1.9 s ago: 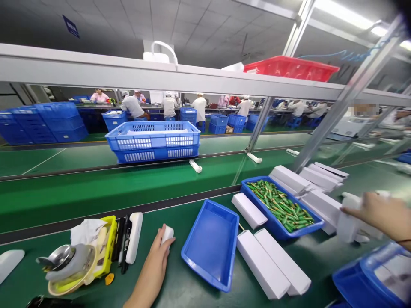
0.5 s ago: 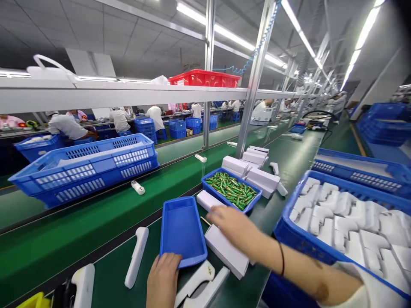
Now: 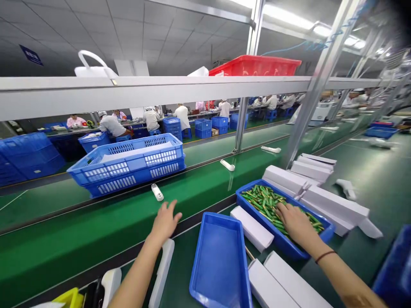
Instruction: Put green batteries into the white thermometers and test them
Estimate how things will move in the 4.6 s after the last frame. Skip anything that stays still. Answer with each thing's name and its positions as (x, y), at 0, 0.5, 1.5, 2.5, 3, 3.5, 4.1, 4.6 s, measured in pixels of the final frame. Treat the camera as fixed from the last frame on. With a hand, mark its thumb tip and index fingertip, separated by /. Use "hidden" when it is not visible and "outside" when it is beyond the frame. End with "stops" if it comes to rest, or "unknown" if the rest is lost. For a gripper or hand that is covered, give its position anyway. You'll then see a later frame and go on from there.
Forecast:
white thermometer: (157, 192) (164, 190) hidden hidden hidden hidden (159, 218) (59, 272)
white thermometer: (227, 164) (227, 164) (227, 164) (227, 164) (227, 164) (227, 164) (227, 164) (186, 184)
left hand: (179, 214)/(177, 203) (164, 191)/(160, 187) (151, 256)/(160, 247) (141, 279)/(152, 261) (151, 261)/(185, 235) outside/(233, 282) (163, 209)/(160, 205) (186, 192)/(183, 188)
right hand: (276, 212)/(278, 213) (287, 207)/(281, 209) outside outside outside/(222, 301) outside (264, 207)/(263, 199) (269, 201)/(264, 201)

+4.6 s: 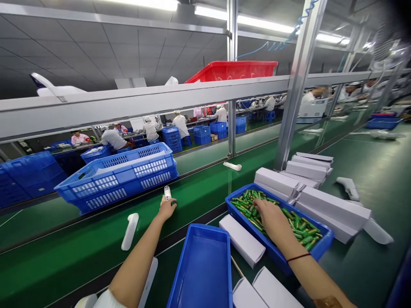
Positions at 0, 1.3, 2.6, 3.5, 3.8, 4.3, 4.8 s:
white thermometer: (168, 193) hidden (190, 253) (151, 223) (147, 215) (117, 239) (117, 239)
white thermometer: (232, 166) (232, 166) (232, 166) (232, 166) (232, 166) (191, 183) (186, 194)
left hand: (175, 202)/(172, 198) outside outside/(151, 263) (150, 224)/(154, 222) (154, 220)/(150, 214) (197, 194)/(195, 188) (180, 193)/(177, 191)

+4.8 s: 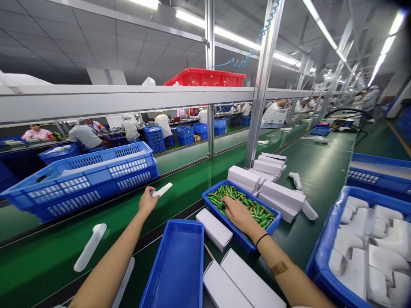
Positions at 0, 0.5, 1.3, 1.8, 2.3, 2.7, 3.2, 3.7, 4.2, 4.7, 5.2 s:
white thermometer: (126, 279) (126, 279) (126, 279) (126, 279) (126, 279) (126, 279) (126, 279) (126, 279) (117, 290) (111, 275) (101, 285)
white thermometer: (162, 190) hidden hidden hidden hidden hidden hidden (80, 255) outside stops
left hand: (159, 192)/(156, 190) (67, 255)/(88, 243) outside (7, 304)/(33, 284) outside/(42, 281) outside/(95, 259) outside/(108, 286) (113, 231)/(112, 229) (128, 277)/(123, 256) (90, 256)/(105, 248) (84, 265)/(101, 244)
right hand: (228, 206)/(221, 204) (220, 200)/(220, 206) outside unknown

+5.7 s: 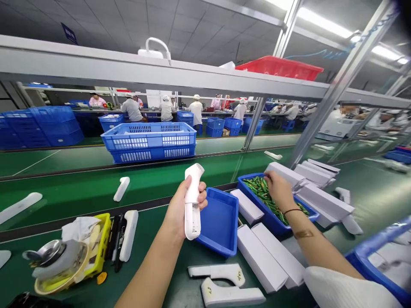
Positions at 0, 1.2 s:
left hand: (193, 177)/(198, 179) (184, 178)/(197, 187)
right hand: (265, 177)/(264, 178) (231, 209)/(231, 206)

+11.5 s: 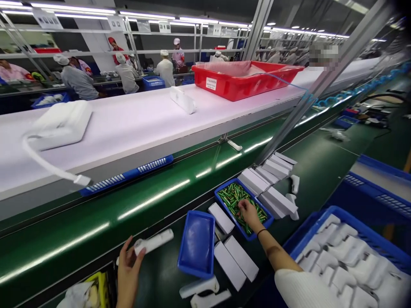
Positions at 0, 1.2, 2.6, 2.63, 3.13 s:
white thermometer: (154, 242) outside outside outside outside
left hand: (143, 244)/(132, 234) outside outside/(114, 303) outside/(113, 302) outside/(103, 295)
right hand: (235, 201)/(237, 206) outside outside outside outside

